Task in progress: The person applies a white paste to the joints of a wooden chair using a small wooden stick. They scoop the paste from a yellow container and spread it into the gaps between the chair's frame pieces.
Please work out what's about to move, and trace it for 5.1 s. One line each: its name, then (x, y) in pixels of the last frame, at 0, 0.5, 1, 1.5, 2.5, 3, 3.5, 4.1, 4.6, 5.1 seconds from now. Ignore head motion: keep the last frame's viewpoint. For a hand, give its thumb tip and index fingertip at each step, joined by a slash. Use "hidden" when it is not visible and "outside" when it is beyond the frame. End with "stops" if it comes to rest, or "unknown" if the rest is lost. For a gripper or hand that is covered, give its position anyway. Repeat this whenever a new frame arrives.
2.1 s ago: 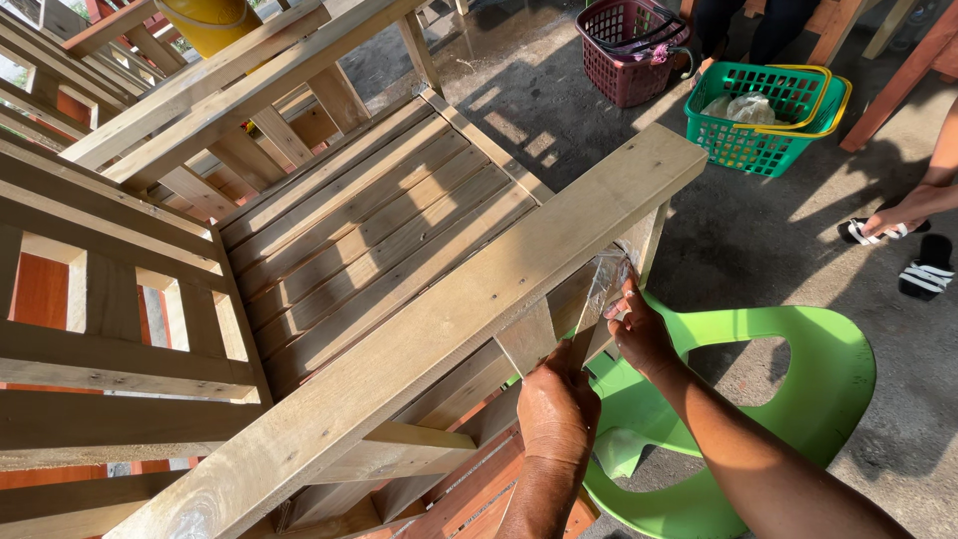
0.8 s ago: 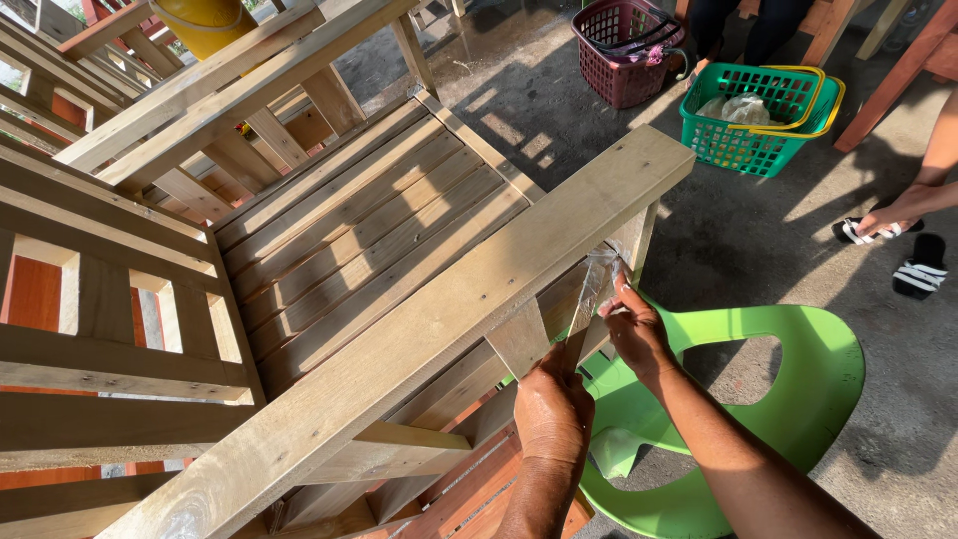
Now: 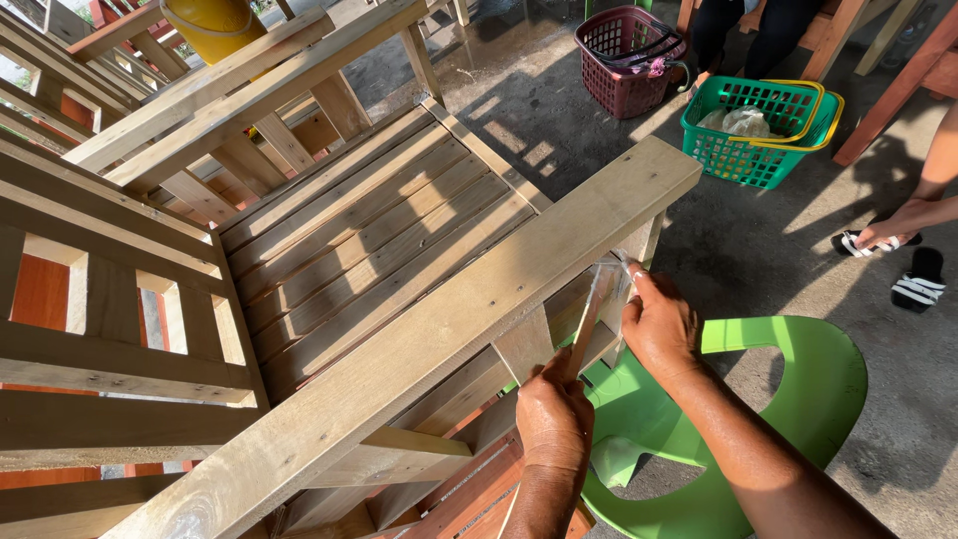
long flat wooden stick: (576, 359) (569, 360) (571, 367) (571, 364) (580, 356) (584, 361) (610, 358) (626, 357) (627, 389) (631, 381)
left hand: (569, 388)/(565, 346) (565, 390)/(576, 342) (568, 399)/(581, 347) (566, 395)/(574, 354) (575, 390)/(578, 343) (583, 390)/(581, 356) (606, 377)/(610, 351) (628, 376)/(627, 352) (623, 376)/(629, 377) (626, 361)/(640, 369)
right hand: (635, 302)/(629, 262) (629, 322)/(604, 294) (636, 301)/(615, 284) (651, 324)/(635, 281) (614, 321)/(614, 295) (623, 329)/(623, 304) (615, 324)/(615, 321) (618, 319)/(611, 312) (619, 348)/(613, 363) (619, 334)/(617, 351)

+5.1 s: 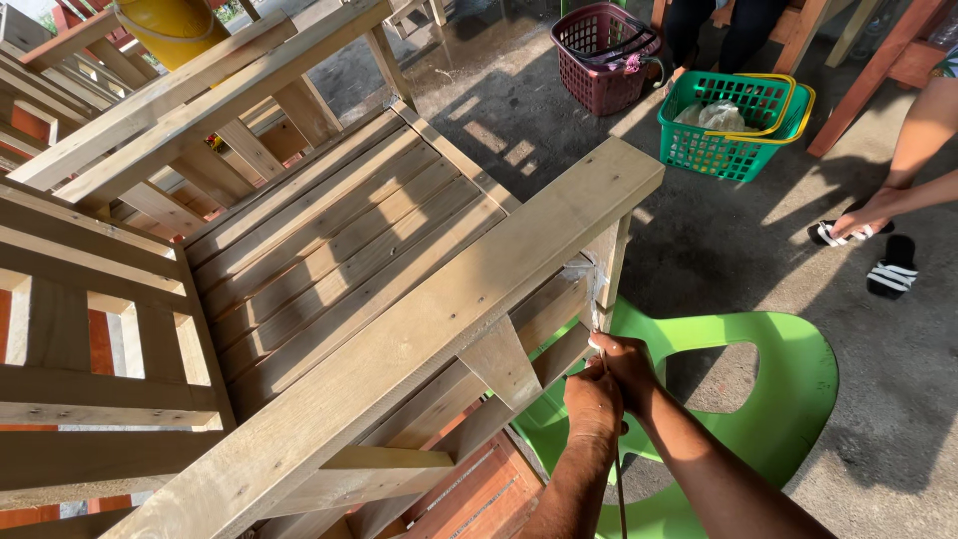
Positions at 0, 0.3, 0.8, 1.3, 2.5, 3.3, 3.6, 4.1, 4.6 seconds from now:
long flat wooden stick: (608, 380) (608, 371) (619, 365) (624, 381) (600, 360) (591, 372) stops
left hand: (602, 361)/(616, 368) (606, 359)/(623, 356) (616, 352)/(627, 343) (620, 353)/(635, 350) (605, 398)/(595, 353) (595, 387)/(588, 361) (592, 388)/(587, 365) (595, 383)/(588, 356) (595, 383)/(598, 359)
right hand: (595, 333)/(594, 350) (593, 322)/(593, 337) (599, 308)/(602, 326) (603, 313)/(603, 334) (646, 330)/(611, 289) (608, 326)/(605, 273) (613, 347)/(603, 293) (601, 333)/(605, 289) (599, 342)/(603, 304)

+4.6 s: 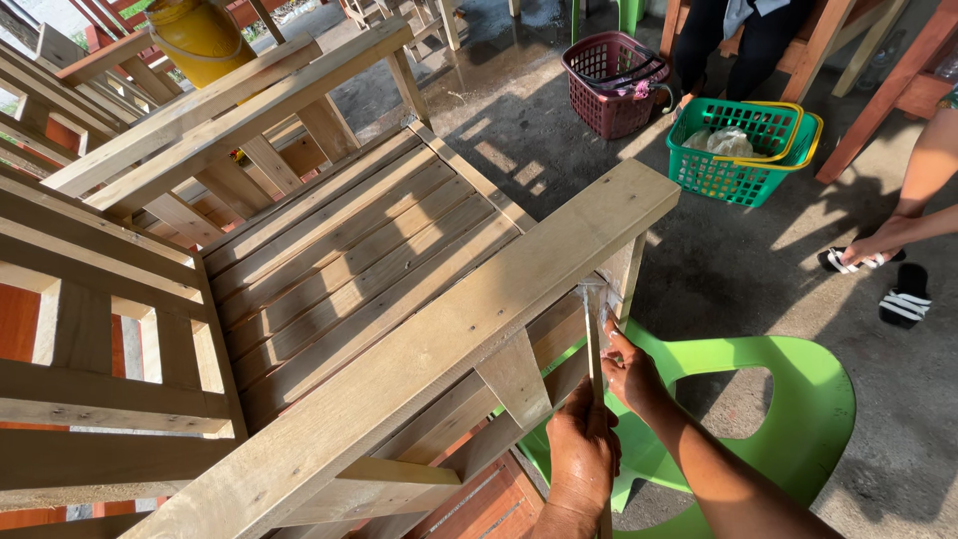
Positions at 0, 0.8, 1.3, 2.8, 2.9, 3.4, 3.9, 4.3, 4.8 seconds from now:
left hand: (598, 400)/(602, 377) (595, 394)/(599, 377) (600, 390)/(608, 378) (612, 417)/(610, 392) (611, 419)/(608, 394) (601, 424)/(599, 399) (588, 421)/(592, 395) (590, 413)/(587, 384) (585, 406)/(580, 379)
right hand: (603, 361)/(608, 323) (590, 339)/(588, 315) (585, 347)/(590, 312) (600, 343)/(606, 300) (601, 344)/(605, 304) (603, 349)/(609, 313) (603, 352)/(616, 288) (636, 349)/(623, 305) (614, 357)/(612, 310)

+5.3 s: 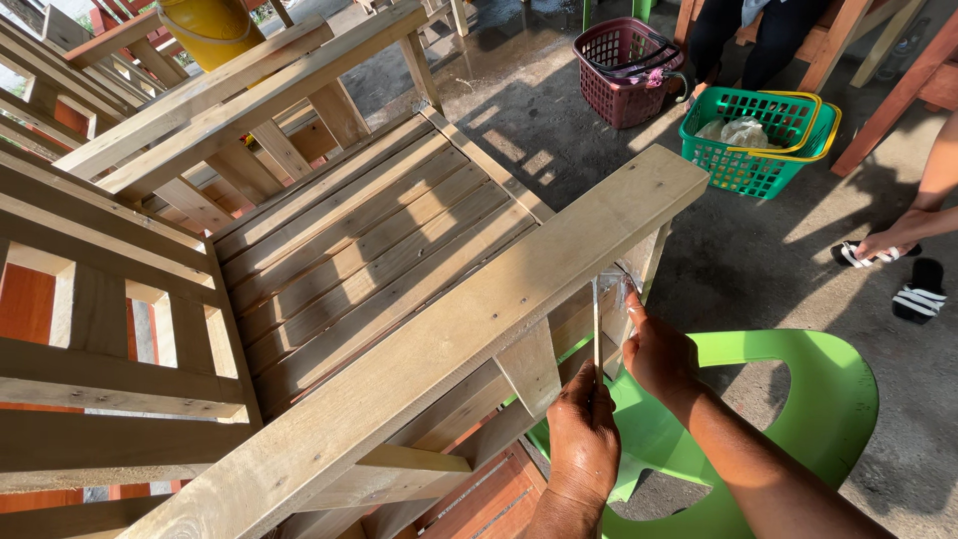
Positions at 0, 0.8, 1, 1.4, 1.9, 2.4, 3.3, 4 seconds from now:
long flat wooden stick: (599, 374) (587, 374) (585, 376) (583, 367) (580, 364) stops
left hand: (602, 388)/(597, 363) (591, 388)/(588, 364) (587, 392)/(582, 365) (584, 389)/(581, 361) (583, 382)/(578, 357) (580, 380)/(575, 357) stops
right hand: (635, 342)/(631, 290) (610, 373)/(618, 323) (613, 361)/(619, 331) (616, 323)/(618, 278) (602, 313)/(594, 264) (601, 325)/(598, 282) (607, 316)/(587, 284) (633, 312)/(605, 260)

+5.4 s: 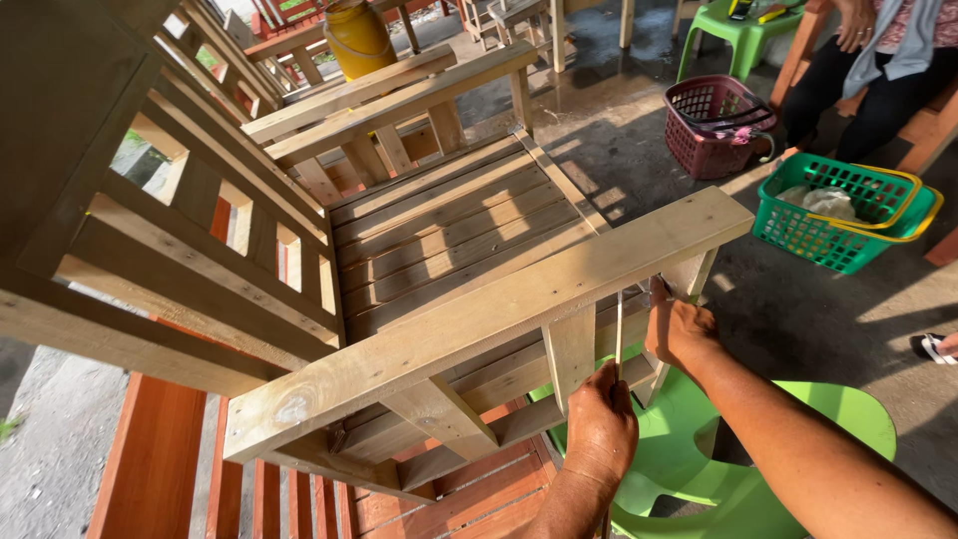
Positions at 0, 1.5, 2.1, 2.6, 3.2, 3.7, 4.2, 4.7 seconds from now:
long flat wooden stick: (618, 371) (666, 501) (806, 323) (744, 189) (640, 89) (528, 69) (438, 56) (396, 52)
left hand: (618, 380)/(618, 365) (650, 404)/(652, 405) (740, 214)/(730, 204) (679, 110)/(624, 100) (579, 31)/(552, 40) (466, 27)/(454, 27) (385, 5)/(371, 6) (350, 14)/(342, 20)
right hand: (660, 320)/(670, 282) (679, 315)/(657, 275) (771, 160)/(741, 127) (669, 50)/(651, 43) outside outside outside outside

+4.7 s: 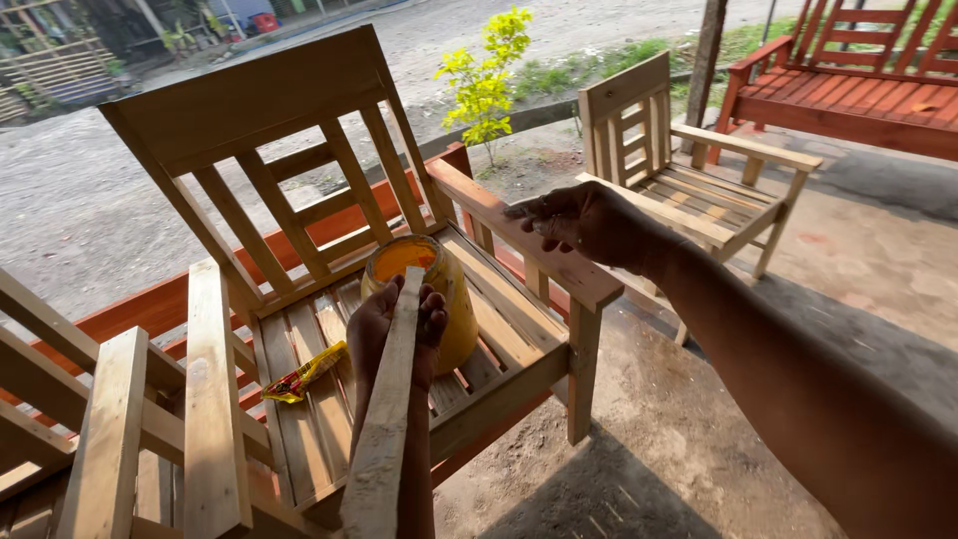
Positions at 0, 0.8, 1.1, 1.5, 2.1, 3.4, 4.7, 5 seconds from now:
long flat wooden stick: (391, 382) (349, 377) (344, 377) (307, 348) (303, 263) (289, 239) outside outside
yellow plastic container: (427, 307) (427, 307) (427, 307) (427, 307) (427, 307) (397, 344) outside outside
left hand: (392, 286)/(406, 273) (338, 295)/(358, 294) (328, 313)/(354, 311) (303, 311)/(330, 309) (324, 297)/(332, 298) (355, 367)/(360, 402) outside outside
right hand: (538, 229)/(517, 216) (473, 190)/(448, 184) (455, 178)/(438, 180) (431, 210)/(388, 194) (396, 238)/(375, 247) (324, 250)/(312, 259) outside outside

